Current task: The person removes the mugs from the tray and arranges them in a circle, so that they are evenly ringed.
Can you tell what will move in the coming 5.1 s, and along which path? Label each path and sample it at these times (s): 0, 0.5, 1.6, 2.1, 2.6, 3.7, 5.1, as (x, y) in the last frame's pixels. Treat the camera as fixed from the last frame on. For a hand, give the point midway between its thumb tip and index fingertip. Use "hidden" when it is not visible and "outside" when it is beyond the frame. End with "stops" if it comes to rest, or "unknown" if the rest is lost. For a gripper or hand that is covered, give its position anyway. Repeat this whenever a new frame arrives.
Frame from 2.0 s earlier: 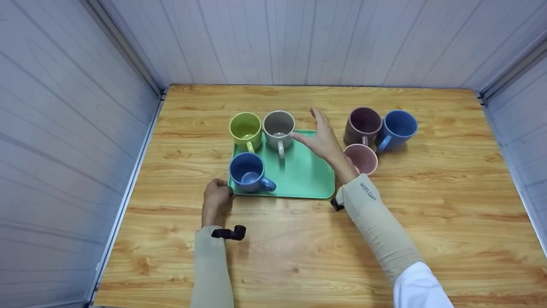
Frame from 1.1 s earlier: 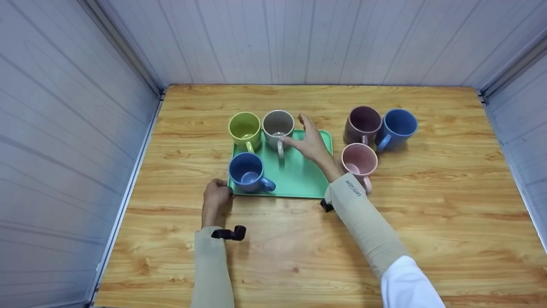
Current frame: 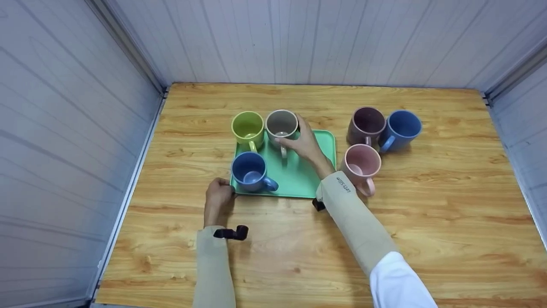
grey mug: (281, 129) (282, 129) (286, 136) (305, 135) (346, 134) (406, 143) (406, 164)
right hand: (281, 124) (281, 124) (286, 131) (306, 129) (347, 130) (409, 140) (408, 161)

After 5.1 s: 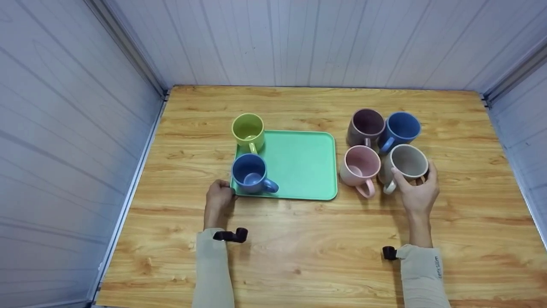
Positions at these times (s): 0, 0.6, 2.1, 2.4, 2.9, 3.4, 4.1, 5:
right hand: (407, 162) (403, 164) (380, 139) (351, 138) (306, 144) (272, 157) (251, 168) (251, 170)

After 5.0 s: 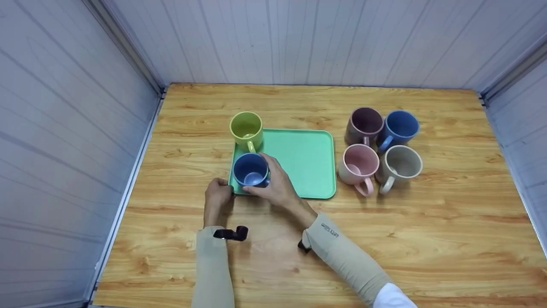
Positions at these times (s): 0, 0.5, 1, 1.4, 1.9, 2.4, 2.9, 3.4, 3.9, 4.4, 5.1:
blue mug: (251, 171) (262, 168) (283, 168) (300, 170) (316, 179) (337, 191) (349, 200) (354, 204) stops
right hand: (249, 169) (261, 166) (281, 166) (300, 169) (318, 178) (339, 191) (351, 200) (356, 203) stops

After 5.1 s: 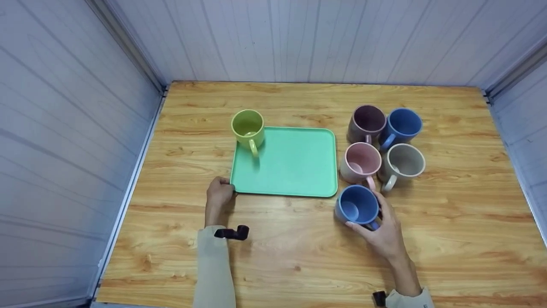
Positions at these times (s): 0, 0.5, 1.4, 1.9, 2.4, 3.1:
right hand: (358, 205) (358, 206) (359, 163) (322, 148) (294, 136) (272, 131)

